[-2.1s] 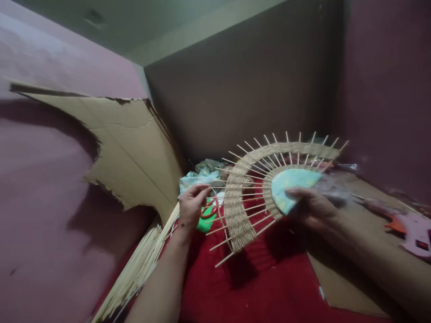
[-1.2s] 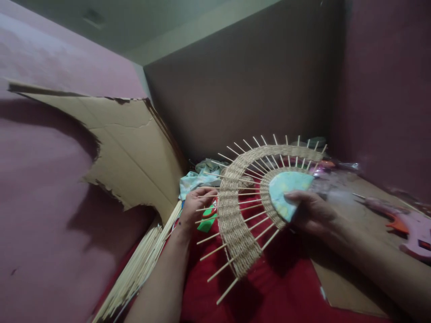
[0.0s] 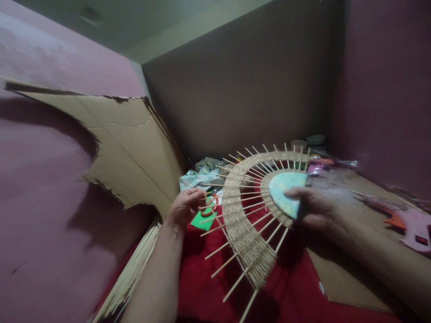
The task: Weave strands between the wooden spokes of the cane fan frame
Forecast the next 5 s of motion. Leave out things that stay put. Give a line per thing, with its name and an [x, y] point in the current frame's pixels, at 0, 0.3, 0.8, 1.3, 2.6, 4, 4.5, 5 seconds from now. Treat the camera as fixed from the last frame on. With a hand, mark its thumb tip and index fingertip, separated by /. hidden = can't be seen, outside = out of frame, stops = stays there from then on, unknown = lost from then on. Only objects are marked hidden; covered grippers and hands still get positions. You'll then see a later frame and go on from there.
woven semicircular fan frame with wooden spokes: [260, 194] [256, 198] [259, 200] [261, 196] [261, 194] [263, 194] [256, 194] [257, 180]
thin tan weaving strand: [211, 203] [217, 196] [214, 200] [213, 198] [221, 176] [220, 180] hidden hidden
left hand: [206, 193]/[205, 198] [223, 195]/[220, 198] [211, 197]/[213, 197] [209, 188]/[208, 188] [221, 175]/[219, 176] [219, 173]/[218, 178] unknown
right hand: [284, 195]/[276, 184] [281, 200]/[273, 191] [284, 201]/[274, 191] [286, 198]/[276, 189] [291, 198]/[273, 191] [296, 200]/[271, 196] [283, 205]/[275, 199] [276, 200]/[269, 199]

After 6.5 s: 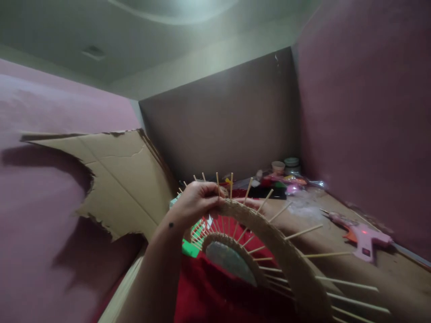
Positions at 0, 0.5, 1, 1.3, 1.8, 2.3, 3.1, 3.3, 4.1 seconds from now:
woven semicircular fan frame with wooden spokes: [232, 235] [233, 227] [227, 225] [224, 225] [234, 233] [236, 232] [240, 230] [242, 233] [250, 238]
thin tan weaving strand: hidden [247, 196] [242, 176] [248, 154] [242, 198] [248, 190] [258, 204] [258, 208] [274, 209]
left hand: [226, 201]/[226, 204] [229, 199]/[230, 203] [219, 197]/[222, 202] [217, 197]/[219, 201] [227, 204]/[229, 209] [230, 202]/[232, 206] [233, 203]/[234, 209] [233, 203]/[236, 202] [254, 206]/[263, 195]

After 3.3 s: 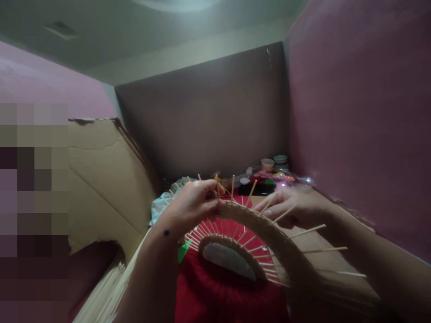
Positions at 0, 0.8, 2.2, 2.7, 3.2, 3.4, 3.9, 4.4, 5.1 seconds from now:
woven semicircular fan frame with wooden spokes: [232, 235] [242, 241] [246, 243] [249, 245] [243, 240] [236, 230] [229, 222] [229, 223] [237, 225]
thin tan weaving strand: [251, 206] [267, 207] [267, 217] [269, 217] [268, 215] [276, 207] [279, 201] [264, 207] [269, 210]
left hand: [223, 202]/[226, 201] [246, 205]/[255, 192] [246, 206]/[255, 193] [263, 220]/[273, 185] [263, 221]/[266, 229] [255, 209]/[258, 215] [246, 201]/[248, 206] [246, 202]/[247, 206] [254, 199]/[256, 184]
right hand: [265, 218]/[253, 216] [273, 209]/[274, 213] [288, 233]/[276, 236] [288, 234]/[275, 238] [282, 224]/[274, 227] [288, 204]/[290, 207] [306, 208]/[306, 208] [282, 221]/[271, 219] [282, 232]/[274, 232]

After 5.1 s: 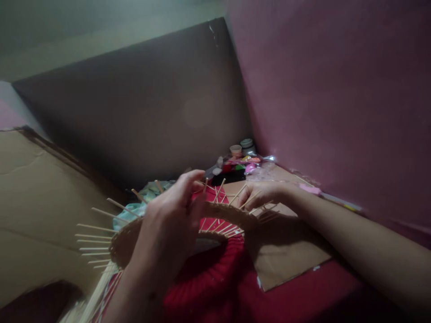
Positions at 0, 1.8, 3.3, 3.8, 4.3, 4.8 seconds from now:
woven semicircular fan frame with wooden spokes: [185, 227] [156, 223] [143, 219] [148, 214] [137, 219] [134, 217]
thin tan weaving strand: [232, 197] [225, 192] [224, 189] [223, 194] [229, 178] [220, 190]
left hand: [203, 194]/[205, 177] [206, 193]/[213, 176] [217, 185]/[221, 179] [213, 186]/[216, 195] [210, 188]/[214, 195] [211, 187]/[214, 190]
right hand: [245, 216]/[239, 217] [236, 203]/[229, 201] [221, 196]/[220, 200] [226, 204]/[222, 203] [242, 175]/[239, 171] [230, 198]/[226, 199]

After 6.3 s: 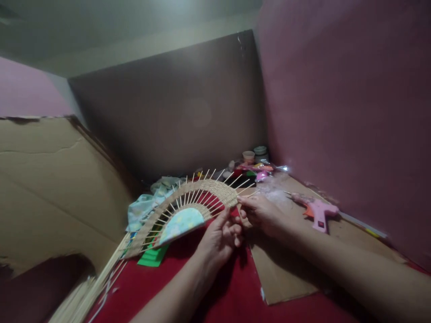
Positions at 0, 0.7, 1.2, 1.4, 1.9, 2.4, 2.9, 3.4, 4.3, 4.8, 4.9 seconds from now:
woven semicircular fan frame with wooden spokes: [183, 205] [185, 202] [184, 203] [184, 205] [184, 207] [182, 209] [184, 211] [183, 212] stops
thin tan weaving strand: [239, 201] [240, 197] [242, 199] [245, 197] [255, 197] [247, 199] [247, 205] [248, 197] [249, 195] [246, 200] [246, 200]
left hand: [230, 206]/[239, 209] [238, 193]/[243, 193] [236, 198]/[237, 193] [238, 202]/[240, 199] [239, 206]/[242, 205] [238, 205]/[242, 201] [242, 211]/[245, 207] [243, 214]/[243, 212] [246, 216]/[246, 213] [248, 219]/[251, 215] [248, 219]/[250, 216]
right hand: [237, 197]/[241, 210] [240, 206]/[237, 212] [244, 203]/[245, 210] [249, 195]/[250, 200] [268, 192]/[271, 193] [248, 198]/[247, 198] [242, 201]/[244, 202] [252, 192]/[253, 194] [252, 183]/[254, 185] [245, 209]/[244, 207] [244, 212]/[242, 209]

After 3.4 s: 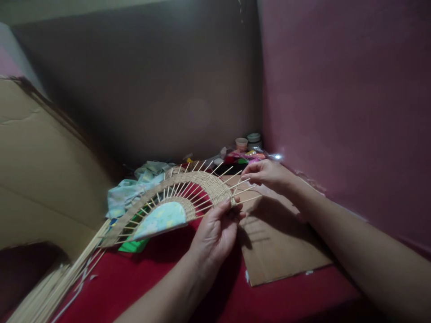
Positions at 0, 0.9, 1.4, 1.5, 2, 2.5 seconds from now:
left hand: [231, 200]/[232, 198] [235, 203]/[235, 199] [237, 205]/[240, 201] [237, 205]/[239, 202] [237, 207]/[238, 203] [244, 219]/[246, 214]
right hand: [242, 178]/[243, 181] [243, 169]/[245, 171] [234, 196]/[233, 194] [233, 198]/[231, 196] [233, 195]/[234, 194] [232, 186]/[234, 186]

